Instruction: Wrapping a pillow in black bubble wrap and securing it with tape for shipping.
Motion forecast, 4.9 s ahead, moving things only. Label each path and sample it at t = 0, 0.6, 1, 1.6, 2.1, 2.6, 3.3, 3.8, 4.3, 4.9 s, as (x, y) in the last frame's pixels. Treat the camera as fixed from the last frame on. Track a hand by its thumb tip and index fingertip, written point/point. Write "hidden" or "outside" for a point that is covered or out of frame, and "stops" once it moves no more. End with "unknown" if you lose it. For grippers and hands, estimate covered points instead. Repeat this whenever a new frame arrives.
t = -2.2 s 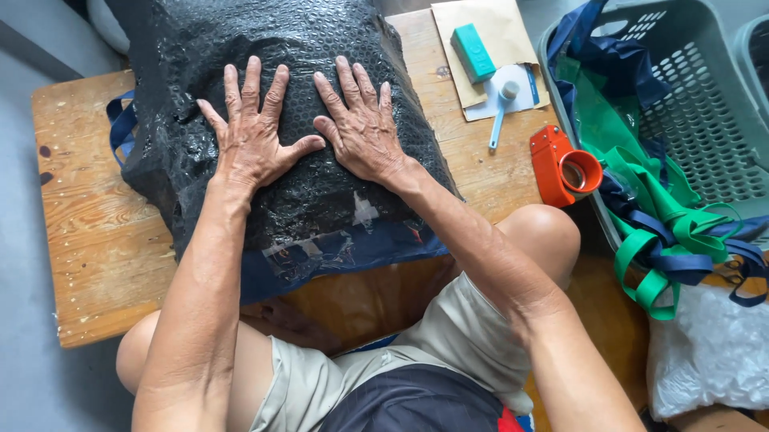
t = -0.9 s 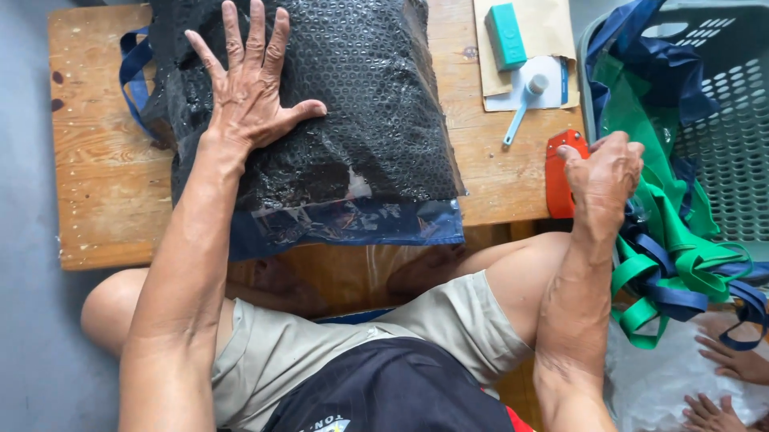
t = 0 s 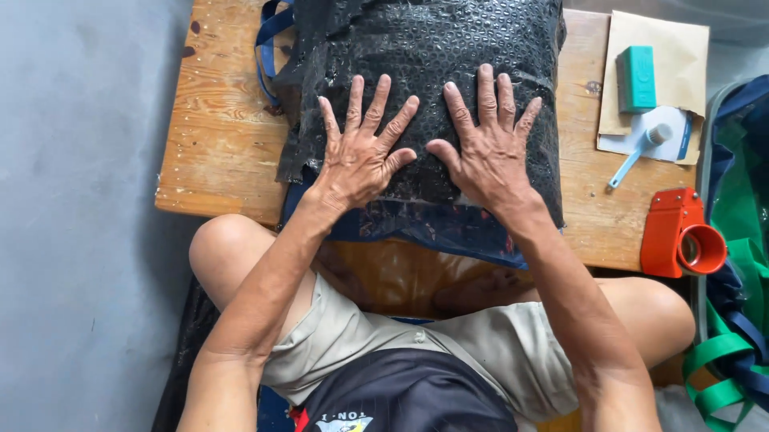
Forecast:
orange tape dispenser: (676, 235) (676, 235) (676, 235) (677, 208) (682, 225) (667, 243) (469, 283) (453, 291) (448, 290) (447, 287)
left hand: (415, 154)/(416, 103) (424, 170)/(418, 105) (420, 176)/(415, 111) (419, 174)/(420, 107) (426, 175)/(412, 101) (436, 200)/(446, 142) (414, 212)/(445, 189) (445, 242)/(443, 211) (437, 231)/(427, 195) (439, 230)/(432, 189)
right hand: (428, 144)/(450, 88) (426, 145)/(450, 89) (467, 159)/(495, 106) (669, 209)/(725, 218) (657, 234)/(690, 244) (672, 252)/(666, 247) (459, 305)/(461, 294) (429, 316)/(443, 301) stops

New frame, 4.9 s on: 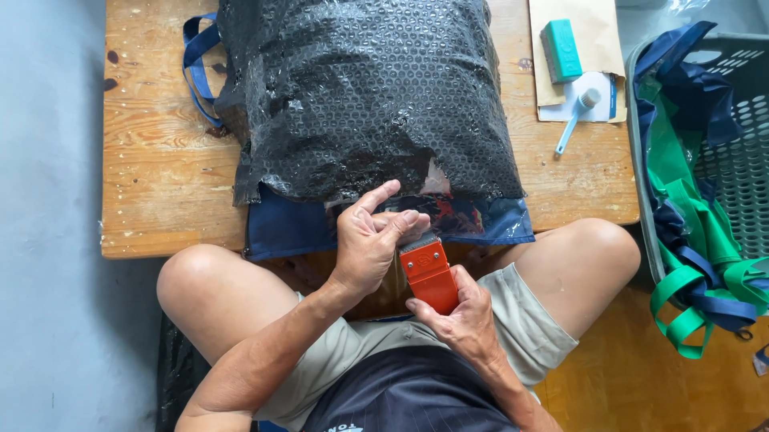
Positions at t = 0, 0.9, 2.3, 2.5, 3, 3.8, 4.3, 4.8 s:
orange tape dispenser: (429, 275) (426, 276) (445, 278) (457, 276) (479, 232) (616, 170) (620, 177) (620, 177)
left hand: (411, 220)/(396, 183) (409, 213)/(394, 182) (459, 280)/(451, 232) (474, 310)/(472, 252) (515, 351)/(529, 345) (372, 202)/(419, 169) (347, 197)/(412, 171) (334, 194)/(404, 163)
right hand: (413, 306)/(429, 287) (411, 305)/(427, 286) (420, 297)/(435, 277) (423, 294)/(442, 279) (460, 271)/(475, 255) (594, 180)/(628, 180) (472, 202)/(470, 188) (420, 218)/(436, 204)

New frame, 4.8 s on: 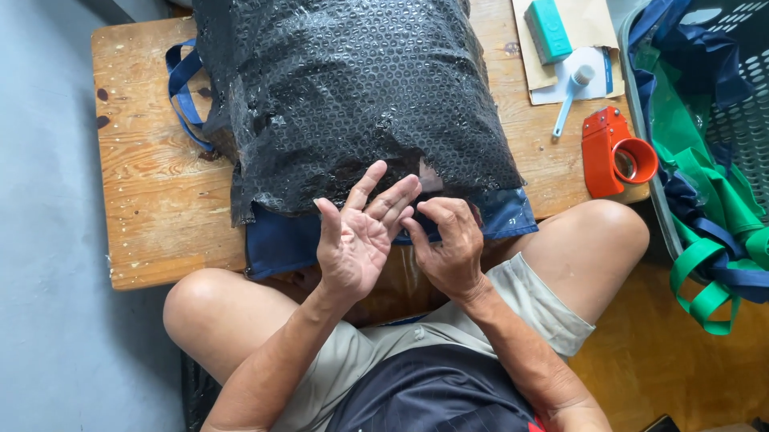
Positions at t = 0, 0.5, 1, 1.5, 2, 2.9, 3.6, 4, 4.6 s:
piece of clear tape: (411, 202) (410, 202) (418, 205) (430, 204) (436, 207) (431, 227) (427, 229) (440, 238) (433, 226)
left hand: (310, 202)/(381, 163) (313, 195)/(385, 166) (319, 196)/(392, 169) (324, 199)/(394, 172) (328, 204)/(393, 172) (387, 208)/(406, 199) (414, 237)/(391, 184) (392, 214)/(381, 176) (373, 152)/(395, 140)
right hand: (403, 217)/(418, 202) (413, 217)/(404, 208) (419, 214)/(420, 209) (437, 211)/(437, 211) (446, 212)/(445, 216) (440, 234)/(438, 232) (445, 238)/(451, 212) (455, 227)/(471, 207) (445, 220)/(462, 190)

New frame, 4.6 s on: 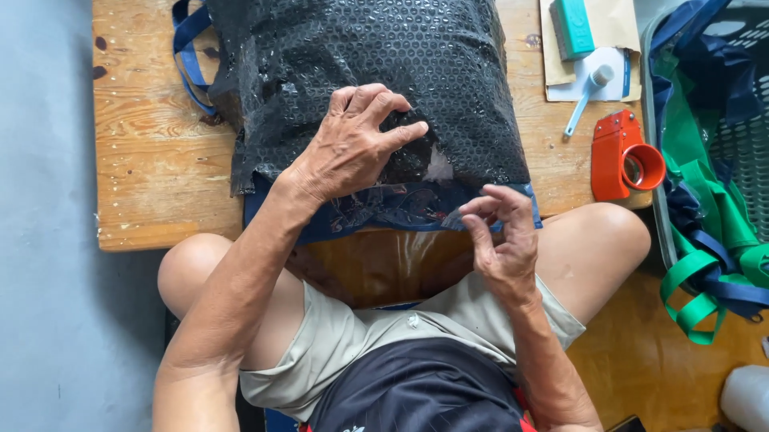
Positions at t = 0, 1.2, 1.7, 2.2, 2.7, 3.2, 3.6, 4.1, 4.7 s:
piece of clear tape: (453, 220) (389, 187) (390, 196) (396, 214) (381, 264) (390, 242) (346, 220) (327, 204) (326, 202)
left hand: (397, 137)/(423, 126) (390, 171)/(418, 139) (391, 173)/(419, 138) (395, 175)/(419, 140) (394, 173)/(420, 137) (402, 174)/(415, 147) (328, 168)/(319, 147) (335, 180)/(316, 155) (339, 179)/(320, 154)
right hand: (466, 215)/(487, 185) (402, 187)/(412, 157) (397, 201)/(412, 180) (405, 230)/(409, 217) (391, 269)/(386, 264) (398, 251)/(419, 229) (363, 224)/(371, 179) (350, 206)/(345, 157) (349, 215)/(342, 166)

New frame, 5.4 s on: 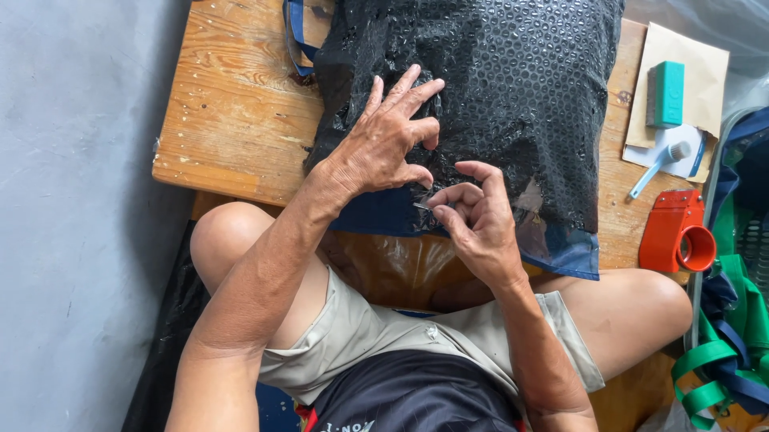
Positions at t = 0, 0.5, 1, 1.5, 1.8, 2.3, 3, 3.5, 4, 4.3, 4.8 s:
piece of clear tape: (423, 205) (418, 196) (419, 212) (430, 226) (437, 238) (450, 240) (465, 219) (448, 197) (437, 188) (449, 199) (433, 193)
left hand: (425, 186)/(420, 150) (421, 174)/(425, 153) (418, 176)/(423, 155) (423, 171)/(432, 150) (444, 254)/(424, 197) (440, 249)/(422, 232) (390, 228)/(374, 214) (375, 225)/(356, 226) (415, 169)/(387, 161) (418, 169)/(428, 164) (430, 172)/(427, 162)
right hand: (439, 214)/(460, 167) (433, 201)/(451, 161) (429, 239)/(441, 205) (454, 246)/(477, 213) (463, 246)/(481, 215) (489, 229)/(511, 212) (480, 217)/(516, 195) (468, 185)/(491, 159) (448, 174)/(470, 141) (459, 185)/(479, 147) (444, 184)/(457, 148)

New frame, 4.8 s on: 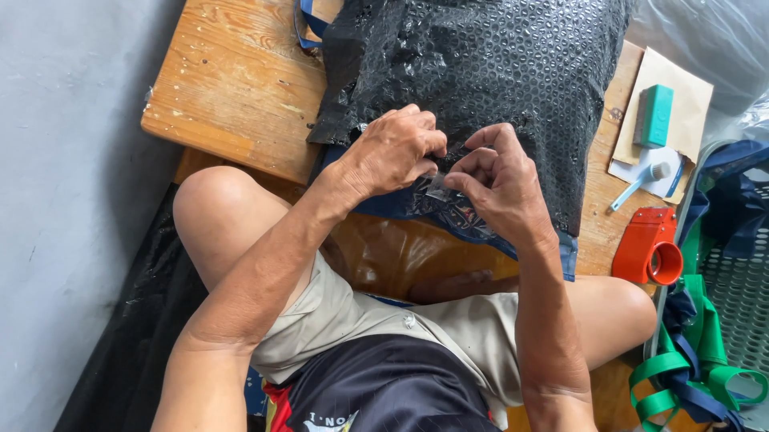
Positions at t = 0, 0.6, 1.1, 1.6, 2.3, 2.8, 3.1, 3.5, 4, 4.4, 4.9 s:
left hand: (435, 167)/(434, 156) (458, 123)/(441, 170) (459, 128)/(426, 175) (461, 131)/(423, 176) (454, 134)/(424, 172) (451, 133)/(436, 167) (452, 136)/(423, 173) (458, 145)/(422, 178) (420, 175)/(430, 153) (426, 160)/(427, 155) (528, 182)/(555, 149)
right hand: (450, 179)/(467, 145) (438, 179)/(460, 143) (436, 173)/(459, 145) (432, 167)/(452, 160) (442, 161)/(469, 149) (417, 188)/(422, 162) (409, 209)/(420, 178) (403, 212)/(431, 177) (408, 210)/(433, 168) (406, 224)/(424, 186) (606, 221)/(624, 209)

